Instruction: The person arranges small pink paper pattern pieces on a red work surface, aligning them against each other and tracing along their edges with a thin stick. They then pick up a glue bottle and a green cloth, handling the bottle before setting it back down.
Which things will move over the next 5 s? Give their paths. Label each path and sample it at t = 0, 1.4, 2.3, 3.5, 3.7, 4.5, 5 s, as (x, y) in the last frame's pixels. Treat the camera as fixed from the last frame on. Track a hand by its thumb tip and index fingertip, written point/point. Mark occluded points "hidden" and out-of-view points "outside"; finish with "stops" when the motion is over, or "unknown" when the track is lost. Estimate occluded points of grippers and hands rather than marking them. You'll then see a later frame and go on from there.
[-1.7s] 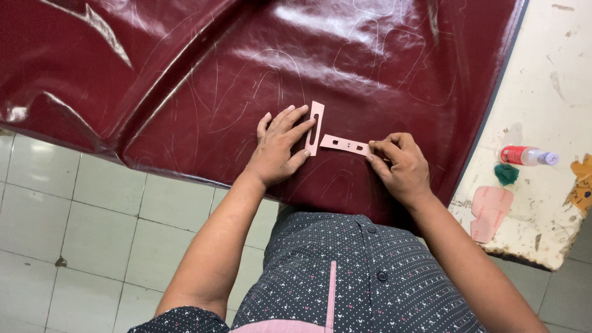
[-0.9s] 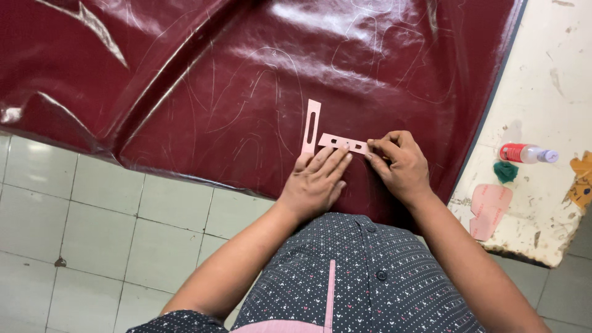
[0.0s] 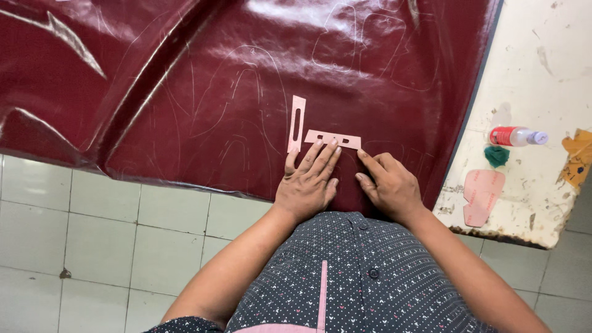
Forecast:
pink paper pattern strip with long slot: (297, 124) (253, 115) (255, 101) (249, 101) (252, 100) stops
pink paper pattern strip with two square holes: (333, 140) (327, 138) (298, 123) stops
thin tracing stick: hidden (353, 141) hidden hidden (350, 130) (378, 139) hidden
left hand: (335, 180)/(337, 149) (291, 161)/(275, 132) (294, 149)/(293, 121) (259, 121)/(236, 102) (255, 115)/(241, 101) (259, 122)/(249, 107) (251, 125)/(238, 109)
right hand: (358, 176)/(359, 151) (346, 145)/(356, 138) (310, 142)/(305, 118) (318, 131)/(318, 107) (332, 130)/(334, 114) (361, 138)/(361, 127) (388, 170)/(387, 160)

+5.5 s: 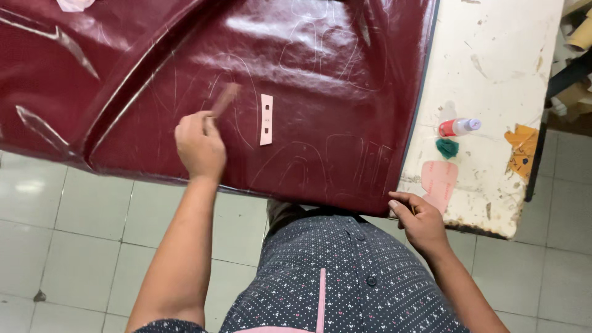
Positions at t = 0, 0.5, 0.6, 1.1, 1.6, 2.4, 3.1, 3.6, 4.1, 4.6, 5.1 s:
pink paper pattern strip with long slot: (224, 100) (331, 171) (327, 161) (304, 134) (307, 136) stops
left hand: (217, 120)/(219, 116) (304, 170)/(311, 156) (289, 156)/(293, 140) (275, 143)/(276, 127) (274, 147)/(281, 132) (273, 148)/(269, 121) (277, 148)/(272, 123) (278, 150)/(283, 133) stops
right hand: (393, 203)/(388, 195) (349, 176)/(349, 167) (344, 166)/(346, 159) (321, 136)/(325, 131) (328, 151)/(333, 142) (327, 147)/(330, 135) (326, 145)/(329, 135) (330, 148)/(330, 136) (333, 152)/(331, 139) (338, 154)/(332, 138) (329, 152)/(332, 138)

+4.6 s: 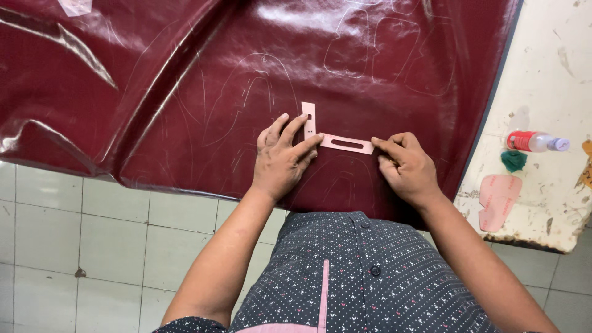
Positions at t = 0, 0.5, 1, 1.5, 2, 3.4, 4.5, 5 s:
pink paper pattern strip with long slot: (347, 143) (347, 144) (344, 143) (340, 144) (340, 143) (339, 144) hidden (304, 133)
pink paper pattern strip with two square holes: (310, 129) (312, 129) (311, 128) (310, 130) (310, 129) (310, 128) (315, 127) (319, 120)
left hand: (315, 155)/(320, 138) (317, 155)/(322, 137) (316, 155)/(320, 138) (315, 154)/(307, 120) (314, 154)/(303, 117) (315, 155)/(319, 141) (346, 148)/(337, 129) (353, 173)/(353, 156)
right hand: (382, 159)/(375, 141) (371, 157)/(375, 141) (370, 155)/(373, 141) (370, 155)/(373, 142) (370, 154)/(373, 141) (370, 154)/(373, 141) (328, 124)/(325, 121) (305, 152)/(306, 149)

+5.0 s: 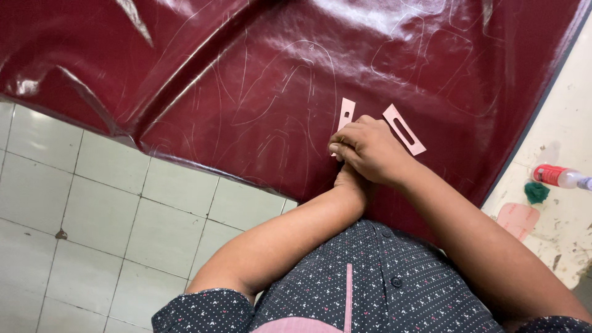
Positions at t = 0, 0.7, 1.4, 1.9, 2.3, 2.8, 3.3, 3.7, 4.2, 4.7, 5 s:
pink paper pattern strip with two square holes: (345, 120) (346, 124) (347, 127) (346, 129) (347, 129) (347, 128) (346, 130) stops
thin tracing stick: hidden hidden hidden (352, 161) (358, 144) (362, 137) (365, 131) (367, 129) (369, 127) (359, 148) (360, 149)
left hand: (369, 178)/(371, 162) (350, 150)/(348, 140) (337, 152)/(344, 144) (331, 153)/(339, 149) (337, 157)/(335, 153) (339, 161)/(340, 147) (337, 157)/(343, 129) stops
right hand: (334, 149)/(334, 146) (346, 95)/(350, 94) (358, 136)/(360, 132) (351, 169)/(350, 161) (361, 152)/(360, 146) (352, 145)/(355, 116) (350, 146)/(356, 113) (349, 147)/(357, 115) (378, 133)/(371, 129) (358, 154)/(355, 145) (357, 155)/(354, 148)

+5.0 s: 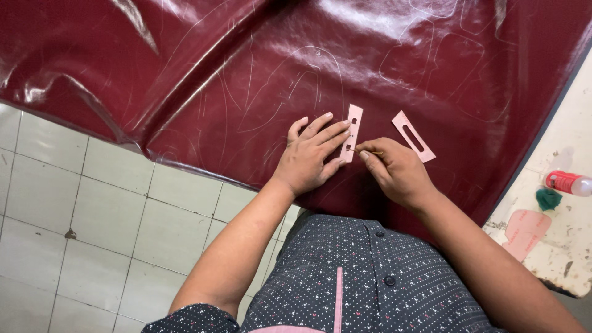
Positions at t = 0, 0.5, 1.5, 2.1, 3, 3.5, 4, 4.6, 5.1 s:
pink paper pattern strip with long slot: (413, 137) (413, 137) hidden hidden (473, 144) (472, 155) stops
pink paper pattern strip with two square holes: (352, 133) (352, 134) (352, 134) (353, 134) (353, 134) (381, 142) (375, 152) (380, 155) (382, 150)
thin tracing stick: (366, 151) (361, 146) (375, 123) (374, 125) hidden hidden hidden hidden hidden
left hand: (340, 162)/(348, 133) (342, 162)/(348, 135) (342, 161)/(348, 136) (343, 161)/(348, 135) (351, 164)/(350, 139) (371, 174)/(378, 146) (372, 199)/(379, 173) (372, 199)/(379, 170) (370, 202)/(382, 174)
right hand: (363, 157)/(360, 150) (364, 152)/(365, 145) (371, 127)/(370, 120) (369, 128)/(370, 123) (436, 170)/(442, 154) (396, 176)/(402, 158) (398, 167)/(405, 156) (428, 169)/(426, 158) (402, 167)/(410, 164)

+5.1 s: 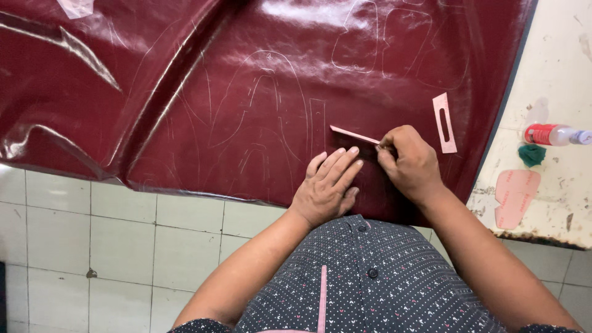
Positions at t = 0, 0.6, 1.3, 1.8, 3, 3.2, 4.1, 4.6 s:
left hand: (356, 190)/(361, 160) (362, 190)/(360, 151) (349, 173)/(344, 142) (333, 144)/(332, 133) (330, 147)/(326, 129) (332, 145)/(329, 133) stops
right hand: (379, 149)/(386, 144) (399, 150)/(393, 136) (381, 152)/(386, 138) (383, 151)/(390, 139) (382, 152)/(390, 141) (382, 153)/(389, 141) (389, 155)/(390, 142) (381, 154)/(389, 143)

